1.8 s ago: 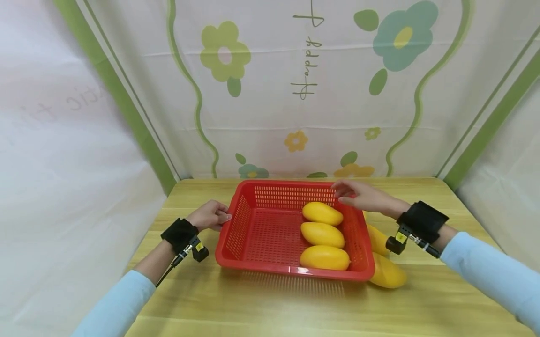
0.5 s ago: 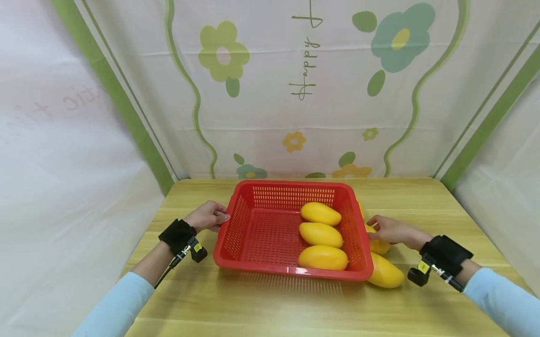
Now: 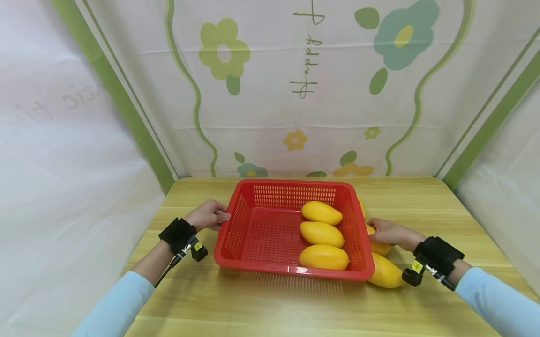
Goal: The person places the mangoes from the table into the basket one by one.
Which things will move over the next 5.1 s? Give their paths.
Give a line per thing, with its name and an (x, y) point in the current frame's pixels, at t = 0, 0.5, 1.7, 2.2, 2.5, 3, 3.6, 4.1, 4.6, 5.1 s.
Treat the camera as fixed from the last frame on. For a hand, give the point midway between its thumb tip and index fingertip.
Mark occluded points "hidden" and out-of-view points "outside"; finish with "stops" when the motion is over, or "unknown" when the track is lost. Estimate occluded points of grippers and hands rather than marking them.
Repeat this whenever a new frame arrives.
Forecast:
yellow mango: (378, 242) (383, 238) (389, 228) (391, 213) (390, 212) (382, 207) (358, 209) (335, 207) (314, 210) (294, 220)
right hand: (366, 239) (371, 235) (379, 221) (383, 207) (382, 206) (371, 204) (346, 201) (323, 202) (302, 208) (284, 220)

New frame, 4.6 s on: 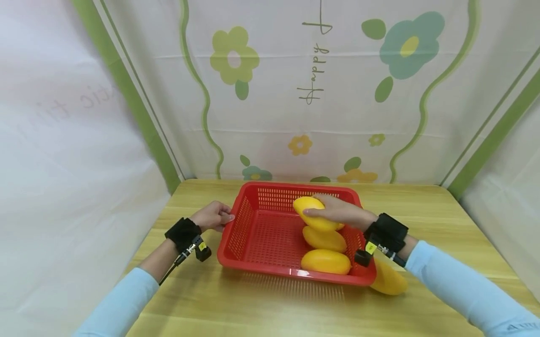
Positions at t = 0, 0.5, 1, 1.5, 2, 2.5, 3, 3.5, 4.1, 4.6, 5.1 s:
yellow mango: (317, 213) (297, 222) (285, 231) (278, 243) (276, 251) (278, 255) stops
right hand: (305, 211) (288, 222) (275, 228) (268, 240) (265, 250) (266, 256) (270, 246) (280, 232) (312, 208) (355, 208) (380, 239)

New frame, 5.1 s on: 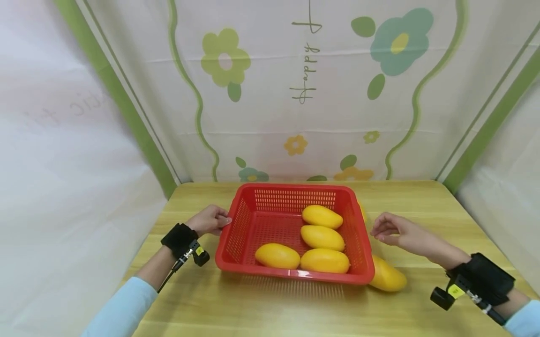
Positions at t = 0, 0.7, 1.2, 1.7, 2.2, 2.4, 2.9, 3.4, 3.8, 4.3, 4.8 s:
yellow mango: (387, 275) (387, 276) (388, 277) (390, 267) (391, 256) (392, 252) (393, 241) (385, 226) (367, 212) (340, 202) (314, 200)
right hand: (377, 236) (371, 266) (366, 268) (373, 259) (378, 249) (382, 244) (386, 232) (378, 217) (360, 207) (333, 196) (304, 196)

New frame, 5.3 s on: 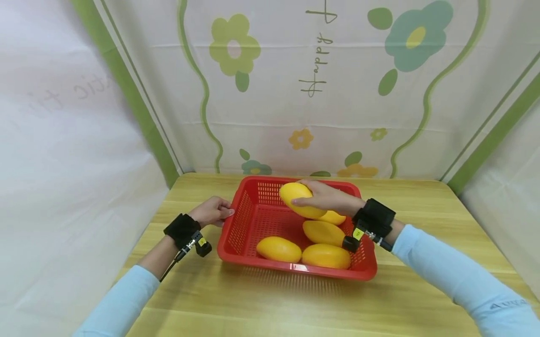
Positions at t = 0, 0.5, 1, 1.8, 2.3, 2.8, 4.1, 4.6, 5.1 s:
yellow mango: (303, 200) (287, 208) (282, 221) (285, 229) stops
right hand: (293, 198) (277, 207) (273, 217) (277, 225) (283, 219) (310, 200) (361, 186) (359, 196) (356, 203)

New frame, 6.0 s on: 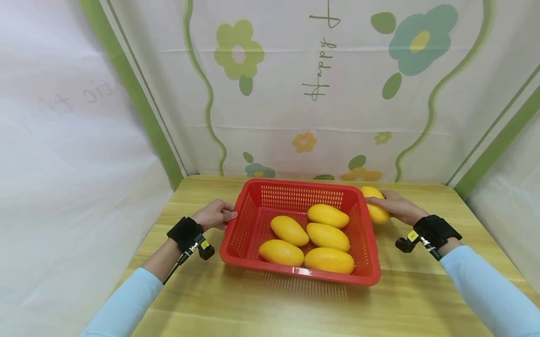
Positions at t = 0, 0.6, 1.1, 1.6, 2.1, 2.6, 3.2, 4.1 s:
yellow mango: (375, 205) (381, 200) (375, 190) (355, 188) (337, 188) (319, 192) (302, 198) (291, 209)
right hand: (368, 202) (374, 197) (368, 185) (349, 183) (329, 180) (311, 185) (296, 192) (285, 205)

